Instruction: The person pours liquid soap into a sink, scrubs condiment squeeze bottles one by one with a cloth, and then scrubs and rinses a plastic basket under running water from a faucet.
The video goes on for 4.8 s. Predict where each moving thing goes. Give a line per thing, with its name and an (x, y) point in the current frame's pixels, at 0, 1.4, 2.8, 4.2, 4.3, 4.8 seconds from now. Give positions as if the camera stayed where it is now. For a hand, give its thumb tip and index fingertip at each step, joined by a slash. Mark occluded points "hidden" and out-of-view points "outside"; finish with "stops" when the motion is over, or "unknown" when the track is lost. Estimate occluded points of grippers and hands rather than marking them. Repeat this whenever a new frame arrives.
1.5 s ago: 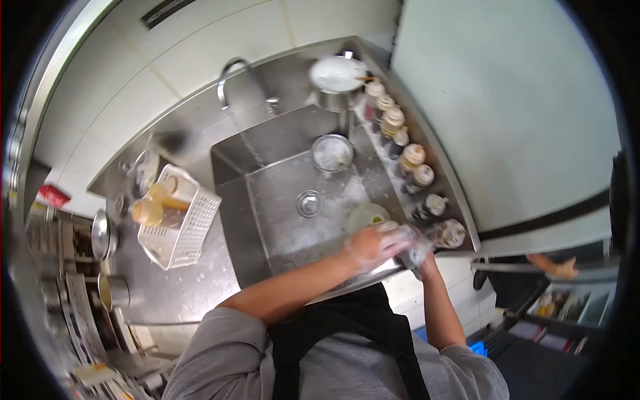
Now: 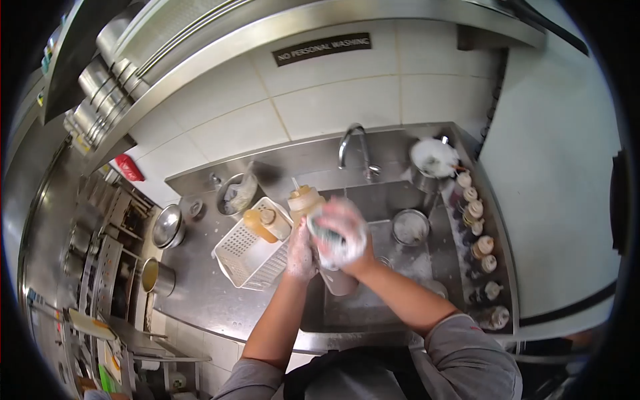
large squeeze bottle with tan sauce: (320, 238) (342, 286) (344, 248) (356, 275) stops
soapy mesh scrubbing cloth: (336, 235) (357, 246) (361, 237) (374, 243) (371, 245) (374, 239)
left hand: (302, 218)/(317, 210) (329, 272)/(333, 233) (334, 229)/(348, 220) (352, 266)/(355, 248) stops
right hand: (323, 230)/(329, 212) (343, 247)/(338, 233) (348, 247)/(356, 226) (357, 244)/(359, 232) (361, 241)/(362, 229) (372, 231)/(363, 227)

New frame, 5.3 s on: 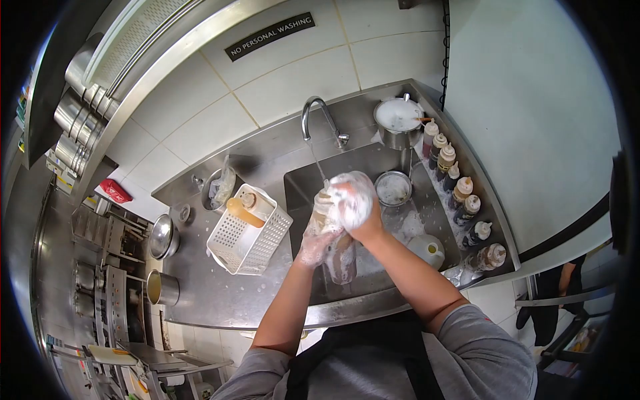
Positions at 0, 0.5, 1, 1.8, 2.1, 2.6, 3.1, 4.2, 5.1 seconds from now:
large squeeze bottle with tan sauce: (334, 236) (339, 235) (324, 217) (323, 208) (330, 231) (311, 236) (281, 220) (216, 292) (217, 293)
soapy mesh scrubbing cloth: (350, 201) (351, 185) (365, 237) (331, 220) (325, 204) (318, 214) (313, 249) (387, 115) (318, 174)
left hand: (338, 228)/(333, 207) (332, 223)/(338, 208) (305, 208)/(317, 188) (302, 199)/(332, 190) (311, 209)/(322, 197) (295, 220)/(304, 200) (276, 212)/(277, 199) (213, 290)/(188, 295) (240, 212)/(226, 205)
right hand: (338, 201)/(333, 189) (337, 180)/(337, 179) (354, 231)/(350, 222) (322, 212)/(322, 196) (312, 204)/(312, 194) (306, 220)/(302, 200) (303, 246)/(301, 228) (382, 118)/(386, 121) (321, 160)/(314, 163)

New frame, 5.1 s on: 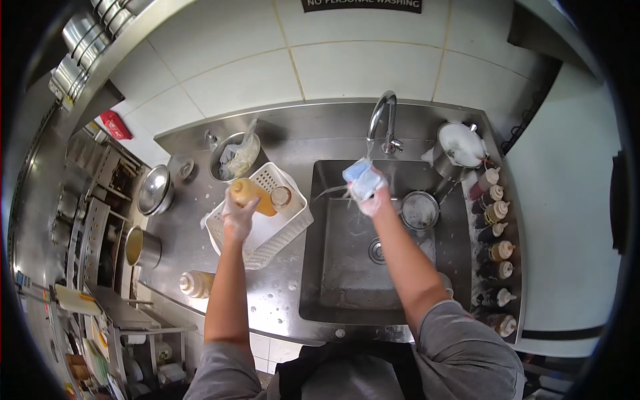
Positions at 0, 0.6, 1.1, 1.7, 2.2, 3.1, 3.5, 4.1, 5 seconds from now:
orange squeeze bottle: (252, 197) (323, 247) (339, 238) (355, 253) (359, 230) (357, 240) (284, 285) (236, 303) (236, 303)
clear squeeze bottle with dark sauce: (283, 199) (283, 199) (283, 199) (283, 199) (283, 199) (283, 199) (283, 199) (283, 199) (298, 190)
soapy mesh scrubbing cloth: (364, 181) (336, 248) (365, 235) (373, 231) (366, 249) (361, 260) (323, 272) (384, 154) (338, 231)
left hand: (260, 200)/(244, 185) (291, 221)/(330, 209) (306, 206)/(339, 201) (332, 207)/(370, 206) (337, 194)/(368, 203) (346, 214)/(349, 204) (284, 280)/(272, 266) (282, 316)/(265, 312) (282, 184)/(298, 167)
right hand: (374, 167)/(363, 166) (324, 235)/(333, 218) (355, 222)/(355, 214) (354, 229)/(357, 218) (356, 236)/(374, 222) (363, 238)/(353, 239) (318, 257)/(314, 261) (381, 149)/(387, 145) (326, 241)/(332, 219)

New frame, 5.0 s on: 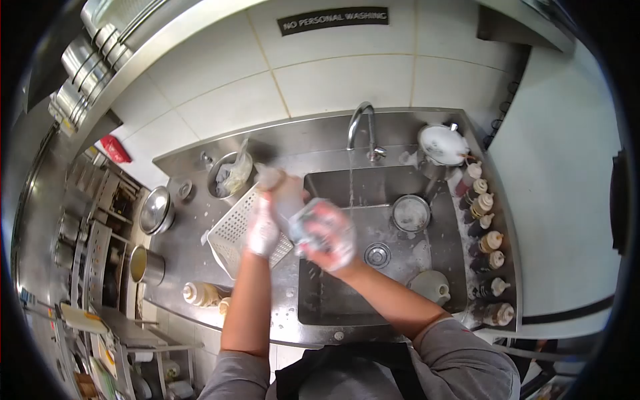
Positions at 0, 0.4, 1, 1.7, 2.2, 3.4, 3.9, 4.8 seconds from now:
clear squeeze bottle with dark sauce: (283, 198) (340, 242) (350, 227) (368, 218) (358, 242) (356, 247) (299, 263) (251, 283)
white perforated plastic basket: (243, 232) (243, 232) (243, 232) (243, 232) (243, 232) (243, 232) (243, 232) (331, 214)
soapy mesh scrubbing cloth: (320, 231) (356, 215) (369, 226) (383, 251) (377, 223) (372, 221) (331, 268) (377, 240)
left hand: (267, 193)/(282, 178) (304, 208)/(338, 198) (335, 206)/(350, 199) (369, 220)/(360, 204) (340, 214)/(361, 208) (340, 221)/(356, 208) (314, 265)/(295, 247) (277, 297)/(244, 293)
right hand: (310, 241)/(313, 220) (336, 226)/(335, 207) (356, 228)/(361, 209) (375, 237)/(382, 224) (369, 217)/(363, 206) (366, 211)/(358, 204) (322, 257)/(311, 263) (363, 244)/(360, 235)

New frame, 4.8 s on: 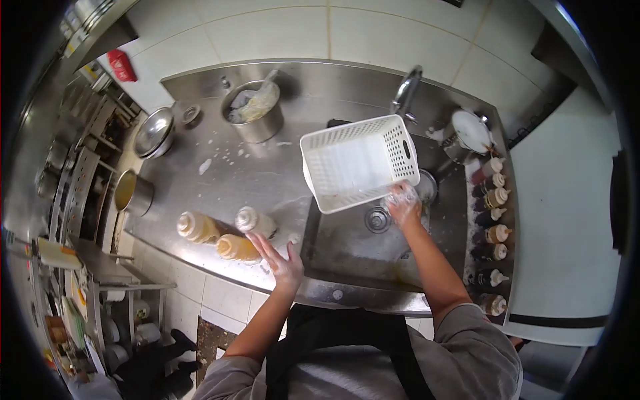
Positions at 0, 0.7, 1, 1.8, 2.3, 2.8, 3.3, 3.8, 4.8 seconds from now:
white perforated plastic basket: (359, 163) (362, 205) (366, 221) (339, 247) (345, 250) (344, 248) (349, 253) (355, 254) (359, 259)
soapy mesh scrubbing cloth: (402, 201) (471, 128) (468, 125) (305, 256) (315, 238) (320, 251) (309, 243) (317, 256) (364, 278)
left hand: (287, 241)/(254, 231) (325, 227)/(321, 216) (319, 231)/(310, 207) (284, 239)/(283, 219) (283, 246)/(287, 219) (300, 249)/(300, 220) (302, 260)/(301, 231) (302, 263)/(299, 241) (302, 257)/(311, 241)
right hand: (387, 201)/(385, 192) (466, 128)/(471, 123) (461, 127)/(463, 120) (309, 265)/(302, 253) (321, 244)/(318, 240) (321, 252)/(319, 249) (309, 244)/(307, 239) (320, 266)/(318, 261) (352, 280)/(349, 267)

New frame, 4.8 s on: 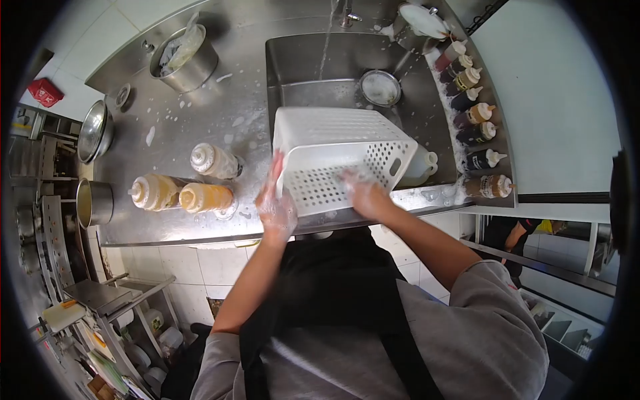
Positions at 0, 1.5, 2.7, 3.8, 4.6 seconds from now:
white perforated plastic basket: (342, 162) (341, 139) (364, 147) (337, 167) (338, 155)
soapy mesh scrubbing cloth: (354, 184) (358, 183) (328, 171) (315, 195) (326, 206)
left hand: (277, 177)/(281, 155) (294, 176)/(290, 162) (311, 137)/(320, 126) (287, 193)/(280, 162) (296, 191)/(286, 168)
right hand: (342, 190)/(333, 177) (355, 178)/(343, 172) (318, 174)/(317, 163) (327, 197)/(323, 186) (324, 203)/(320, 194)

